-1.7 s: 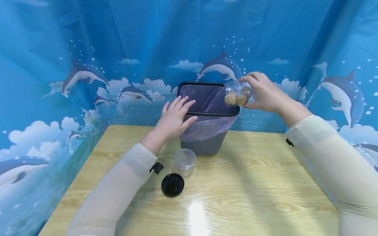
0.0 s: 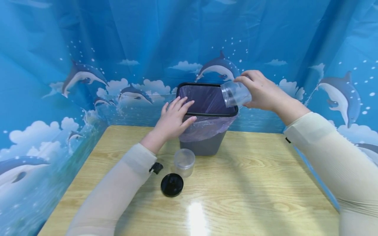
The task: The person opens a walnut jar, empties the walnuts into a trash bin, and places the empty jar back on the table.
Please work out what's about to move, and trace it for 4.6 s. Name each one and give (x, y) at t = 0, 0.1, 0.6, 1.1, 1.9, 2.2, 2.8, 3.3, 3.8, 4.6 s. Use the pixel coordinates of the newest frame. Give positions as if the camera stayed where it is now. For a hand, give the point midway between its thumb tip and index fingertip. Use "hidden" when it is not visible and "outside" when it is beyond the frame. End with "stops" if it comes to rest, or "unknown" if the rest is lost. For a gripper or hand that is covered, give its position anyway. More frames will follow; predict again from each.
clear plastic jar: (236, 94) (236, 91) (235, 93) (234, 92) (228, 97) (228, 93) (228, 96) (228, 96) (234, 92) (243, 94)
right hand: (239, 93) (239, 92) (240, 93) (239, 92) (233, 96) (233, 92) (235, 95) (234, 95) (238, 91) (247, 95)

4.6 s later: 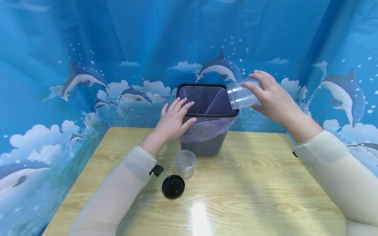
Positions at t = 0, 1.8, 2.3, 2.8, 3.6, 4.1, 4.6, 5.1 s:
clear plastic jar: (243, 94) (245, 124) (243, 137) (240, 145) (235, 152) (234, 153) stops
right hand: (247, 95) (251, 129) (249, 138) (246, 146) (239, 154) (237, 155) stops

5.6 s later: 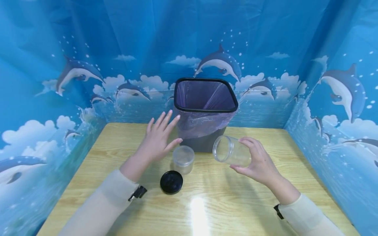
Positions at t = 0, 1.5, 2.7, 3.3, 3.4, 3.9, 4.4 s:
left hand: (180, 126) (169, 163) (172, 181) (172, 182) (172, 182) (171, 183) (169, 178)

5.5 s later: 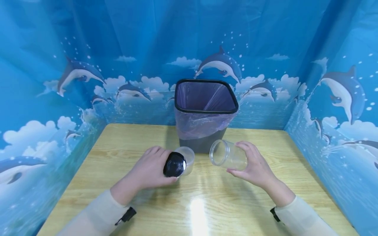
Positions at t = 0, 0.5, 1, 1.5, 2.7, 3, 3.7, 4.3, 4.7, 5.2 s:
clear plastic jar: (228, 155) (227, 155) (226, 155) (224, 155) (220, 157) stops
black jar lid: (175, 165) (183, 161) (190, 159) (196, 159) (199, 155) (202, 155) (204, 154) (206, 154) stops
left hand: (174, 166) (183, 160) (190, 158) (196, 158) (202, 155) (204, 156) (209, 155) (212, 155) (212, 155) (208, 153)
right hand: (232, 158) (231, 157) (230, 157) (228, 157) (222, 160) stops

